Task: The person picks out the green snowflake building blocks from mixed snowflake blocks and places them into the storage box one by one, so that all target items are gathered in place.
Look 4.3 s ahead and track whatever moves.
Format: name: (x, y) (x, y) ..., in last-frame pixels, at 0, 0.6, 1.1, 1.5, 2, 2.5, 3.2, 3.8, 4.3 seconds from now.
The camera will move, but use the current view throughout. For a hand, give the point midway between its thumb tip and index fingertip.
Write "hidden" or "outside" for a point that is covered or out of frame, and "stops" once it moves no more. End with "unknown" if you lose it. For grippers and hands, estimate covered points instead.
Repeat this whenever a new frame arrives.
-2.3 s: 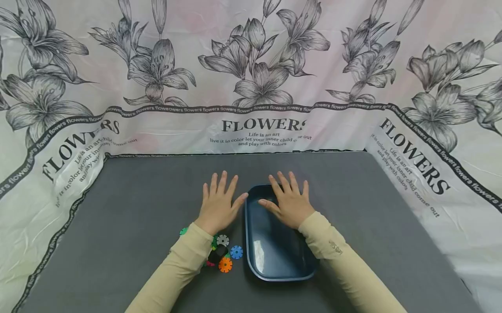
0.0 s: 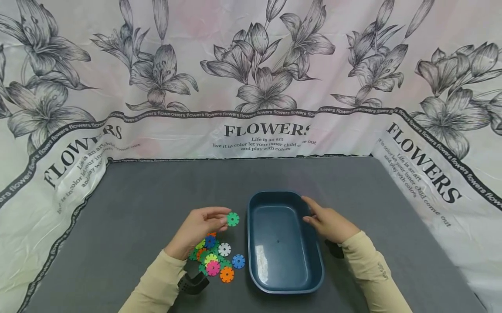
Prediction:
green snowflake block: (233, 219) (288, 241) (297, 270) (299, 276) stops
left hand: (233, 215) (290, 236) (299, 261) (302, 264) (304, 262) (249, 244) (203, 228) (207, 235) (206, 238)

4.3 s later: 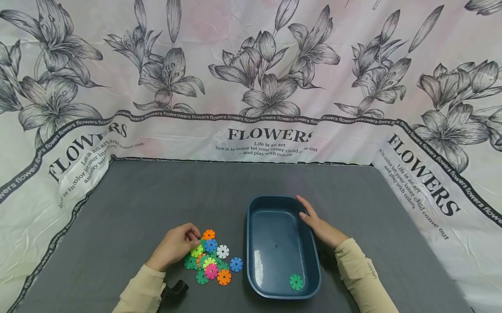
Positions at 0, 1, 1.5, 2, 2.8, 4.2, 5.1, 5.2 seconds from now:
green snowflake block: (196, 241) (195, 241) (220, 219) (267, 222) (294, 258) (294, 267) stops
left hand: (206, 239) (204, 239) (223, 214) (269, 216) (295, 251) (273, 226) (210, 240) (211, 240)

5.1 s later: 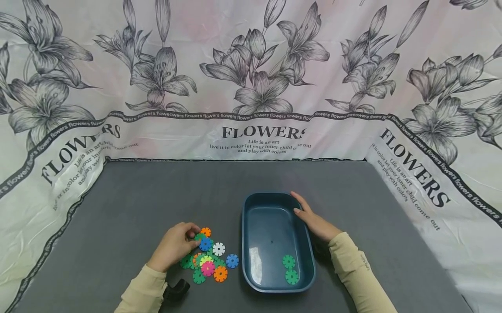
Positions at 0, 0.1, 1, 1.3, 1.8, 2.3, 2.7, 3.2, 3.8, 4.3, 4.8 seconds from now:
green snowflake block: (200, 237) (200, 237) (200, 232) (199, 232) (203, 217) (242, 207) (274, 222) (291, 240) (288, 247) stops
left hand: (205, 238) (206, 238) (204, 231) (203, 228) (207, 212) (244, 203) (275, 215) (293, 233) (291, 240) (290, 241) (288, 229)

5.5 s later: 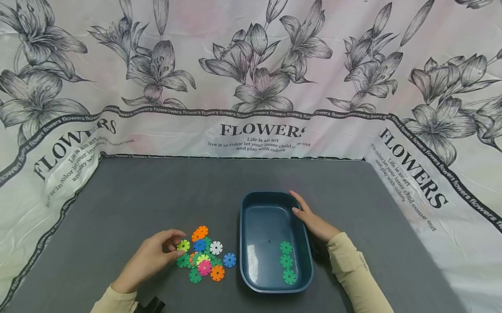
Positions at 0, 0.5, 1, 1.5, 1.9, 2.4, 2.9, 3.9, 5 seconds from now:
green snowflake block: (183, 261) (184, 259) (185, 252) (215, 225) (245, 219) (267, 217) (284, 224) (287, 235) (287, 235)
left hand: (192, 245) (194, 259) (194, 246) (216, 220) (246, 214) (267, 211) (284, 218) (286, 230) (267, 217)

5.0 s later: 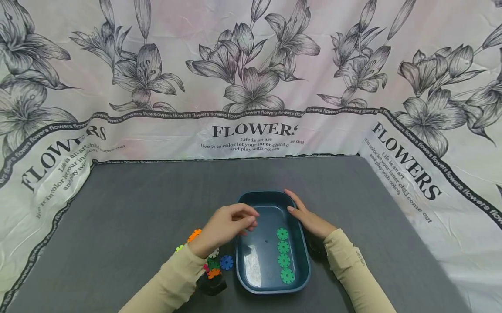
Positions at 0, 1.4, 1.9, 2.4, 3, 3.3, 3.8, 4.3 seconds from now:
green snowflake block: hidden (192, 260) (214, 230) (265, 213) (276, 219) (277, 218) (280, 220) (280, 221)
left hand: (260, 218) (196, 257) (215, 225) (265, 209) (275, 214) (277, 215) (280, 218) (277, 211)

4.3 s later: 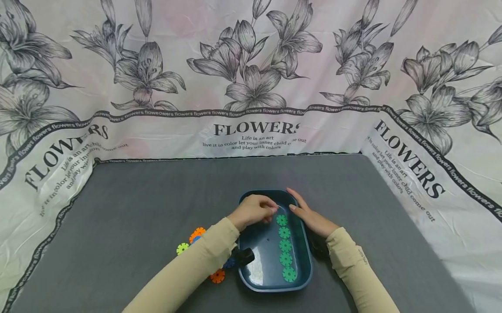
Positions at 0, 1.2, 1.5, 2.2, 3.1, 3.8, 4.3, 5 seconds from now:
green snowflake block: hidden (192, 277) (186, 280) (228, 238) (277, 272) (275, 276) stops
left hand: (279, 209) (206, 278) (199, 281) (232, 235) (280, 267) (282, 270) (263, 235) (195, 261)

